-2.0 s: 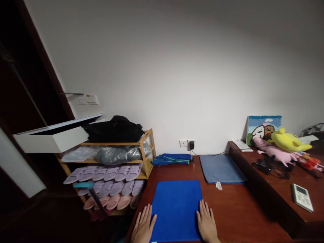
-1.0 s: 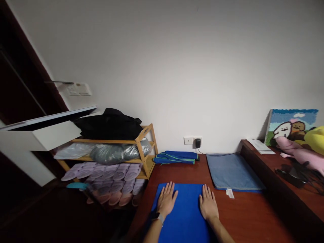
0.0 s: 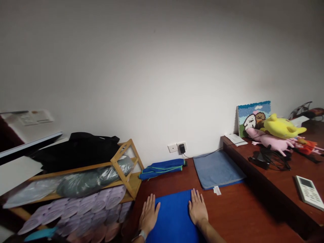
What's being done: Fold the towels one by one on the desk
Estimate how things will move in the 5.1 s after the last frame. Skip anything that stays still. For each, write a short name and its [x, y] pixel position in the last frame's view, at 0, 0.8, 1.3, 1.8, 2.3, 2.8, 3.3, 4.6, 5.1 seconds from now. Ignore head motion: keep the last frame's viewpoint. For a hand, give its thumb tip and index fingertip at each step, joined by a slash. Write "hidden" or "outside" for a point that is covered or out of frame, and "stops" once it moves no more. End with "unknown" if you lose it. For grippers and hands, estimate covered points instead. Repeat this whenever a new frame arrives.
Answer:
left hand: [161, 203]/[157, 194] [162, 206]/[160, 196] [159, 207]/[157, 197] [189, 205]/[187, 192] [162, 209]/[159, 199] [159, 209]/[155, 199] [191, 210]/[189, 196] [160, 213]/[159, 201] [179, 230]/[176, 213]
right hand: [190, 201]/[192, 190] [190, 202]/[192, 191] [190, 202]/[192, 192] [191, 204]/[191, 193] [190, 202]/[192, 192] [190, 202]/[192, 191] [191, 204]/[191, 193] [192, 217]/[194, 203] [193, 218]/[195, 204]

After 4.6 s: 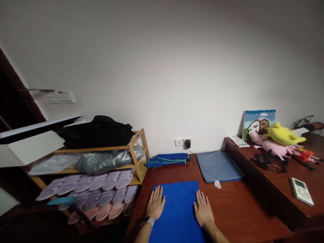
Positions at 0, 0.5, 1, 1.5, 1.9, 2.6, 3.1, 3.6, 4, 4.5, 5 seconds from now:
left hand: [165, 196]/[164, 186] [183, 211]/[180, 198] [162, 212]/[157, 200] [187, 218]/[185, 201] [170, 224]/[167, 209] [174, 225]/[171, 208] [167, 225]/[163, 211] [153, 229]/[150, 213] [183, 199]/[181, 187] [164, 192]/[161, 184] [188, 194]/[186, 183]
right hand: [194, 202]/[197, 192] [195, 203]/[197, 193] [195, 205]/[198, 194] [196, 216]/[198, 204] [197, 216]/[199, 203] [198, 229]/[200, 214] [198, 229]/[200, 213] [193, 193]/[195, 184] stops

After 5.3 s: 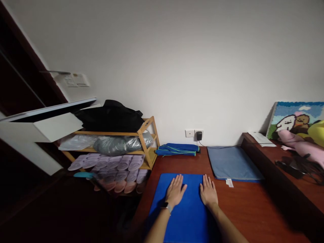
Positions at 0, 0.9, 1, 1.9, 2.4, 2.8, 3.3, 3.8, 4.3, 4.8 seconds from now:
left hand: [185, 186]/[183, 176] [202, 201]/[201, 188] [195, 200]/[194, 187] [188, 207]/[187, 192] [164, 211]/[161, 196] [170, 221]/[170, 203] [179, 227]/[179, 209] [166, 225]/[168, 208] [201, 205]/[200, 191] [168, 192]/[164, 182]
right hand: [201, 185]/[204, 176] [201, 199]/[202, 188] [201, 197]/[204, 187] [202, 213]/[204, 199] [202, 212]/[206, 199] [204, 229]/[206, 213] [204, 232]/[205, 215] [202, 216]/[204, 201] [201, 202]/[202, 191] [200, 201]/[203, 190]

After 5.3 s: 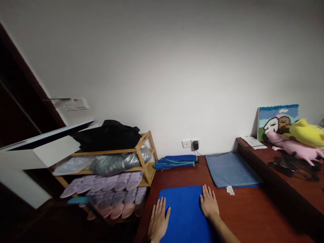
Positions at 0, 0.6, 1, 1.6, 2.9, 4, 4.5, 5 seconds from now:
left hand: [169, 209]/[165, 197] [195, 196]/[192, 186] [168, 196]/[164, 188] [175, 196]/[174, 186] [169, 209]/[165, 198] [168, 197]/[164, 188] [166, 195]/[164, 186] [196, 214]/[193, 200]
right hand: [201, 194]/[203, 186] [202, 196]/[203, 186] [201, 195]/[204, 186] [202, 201]/[204, 191] [199, 195]/[202, 186] [200, 195]/[203, 186] [202, 206]/[204, 195] [203, 208]/[204, 197]

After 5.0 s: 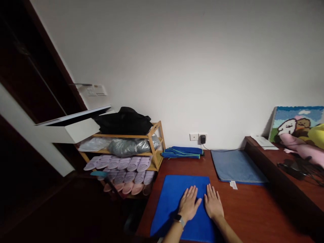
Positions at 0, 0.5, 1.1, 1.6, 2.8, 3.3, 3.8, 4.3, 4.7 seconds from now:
left hand: [198, 199]/[197, 187] [174, 194]/[170, 183] [205, 204]/[204, 190] [172, 201]/[168, 190] [176, 211]/[174, 196] [170, 211]/[167, 197] [189, 197]/[188, 185] [184, 184]/[181, 175] [175, 182]/[173, 173]
right hand: [205, 195]/[207, 186] [206, 196]/[209, 187] [206, 205]/[207, 193] [206, 203]/[209, 192] [208, 216]/[211, 203] [205, 190]/[207, 181] [203, 185]/[206, 177] stops

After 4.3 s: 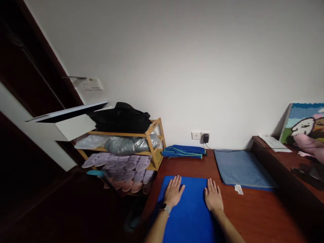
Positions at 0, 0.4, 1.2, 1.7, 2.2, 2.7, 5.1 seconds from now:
bright blue towel: [187, 207] [187, 207] [187, 207] [187, 207] [187, 207] [187, 207] outside
left hand: [184, 187]/[182, 177] [174, 185]/[172, 175] [168, 200]/[165, 188] [172, 200]/[169, 187] [189, 216]/[187, 199] [166, 212]/[163, 198] outside
right hand: [206, 189]/[208, 180] [206, 192]/[209, 183] [207, 201]/[210, 190] [208, 213]/[211, 200] [208, 213]/[211, 200] [209, 224]/[212, 208] outside

